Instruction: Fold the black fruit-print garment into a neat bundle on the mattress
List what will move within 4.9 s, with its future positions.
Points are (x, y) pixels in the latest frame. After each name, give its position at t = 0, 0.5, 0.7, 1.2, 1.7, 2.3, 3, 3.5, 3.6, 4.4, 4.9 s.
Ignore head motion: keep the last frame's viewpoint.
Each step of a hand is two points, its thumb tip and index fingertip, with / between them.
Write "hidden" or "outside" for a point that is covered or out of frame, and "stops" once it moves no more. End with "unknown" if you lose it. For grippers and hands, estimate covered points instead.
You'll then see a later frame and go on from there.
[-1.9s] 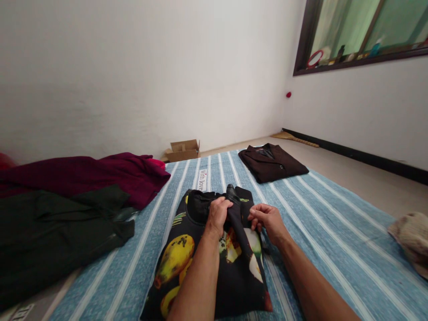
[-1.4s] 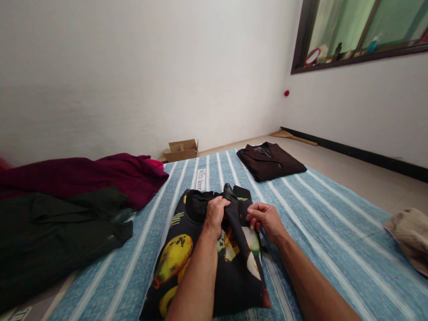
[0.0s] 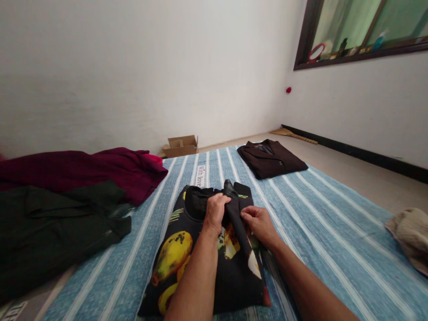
left hand: (230, 198)/(226, 204) (232, 193)/(231, 203) (234, 195)/(232, 202) (235, 203)/(234, 206) (234, 206)/(235, 205) (232, 206)/(235, 205) (242, 203)/(234, 208) (243, 207)/(235, 207) (243, 209)/(237, 207) (241, 212)/(241, 204) (238, 209)/(240, 206)
right hand: (241, 214)/(240, 219) (241, 210)/(242, 217) (247, 202)/(249, 215) (246, 208)/(251, 217) (249, 211)/(253, 216) (250, 209)/(253, 214) (250, 206)/(254, 215) (249, 205)/(254, 217) (249, 205)/(254, 217) (246, 210)/(250, 217) (246, 211)/(249, 218)

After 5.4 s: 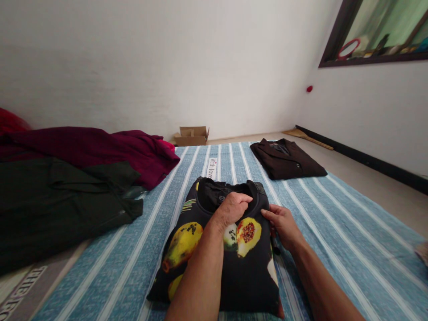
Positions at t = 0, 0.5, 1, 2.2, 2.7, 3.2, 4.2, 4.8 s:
left hand: (248, 206)/(256, 210) (249, 208)/(256, 204) (250, 209)/(252, 203) (253, 210)/(252, 206) (252, 210)/(252, 197) (252, 208)/(251, 200) (256, 203)/(253, 199) (250, 204)/(251, 200)
right hand: (260, 211)/(259, 215) (258, 210)/(257, 213) (259, 209)/(256, 214) (253, 205)/(254, 207) (261, 201)/(259, 207) (263, 199)/(257, 206) (261, 204)/(260, 209) (260, 205)/(260, 209)

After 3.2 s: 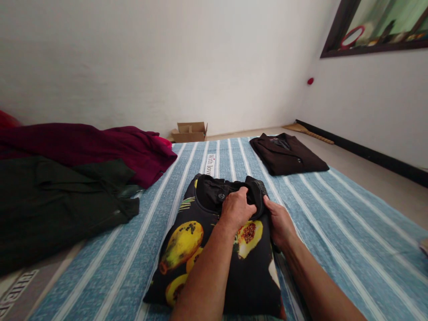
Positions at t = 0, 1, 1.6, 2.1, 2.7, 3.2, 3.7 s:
left hand: (252, 205)/(250, 197) (256, 200)/(253, 197) (250, 201)/(251, 197) (248, 203)/(250, 197) (269, 222)/(262, 201) (272, 225)/(259, 201) (260, 204)/(256, 188)

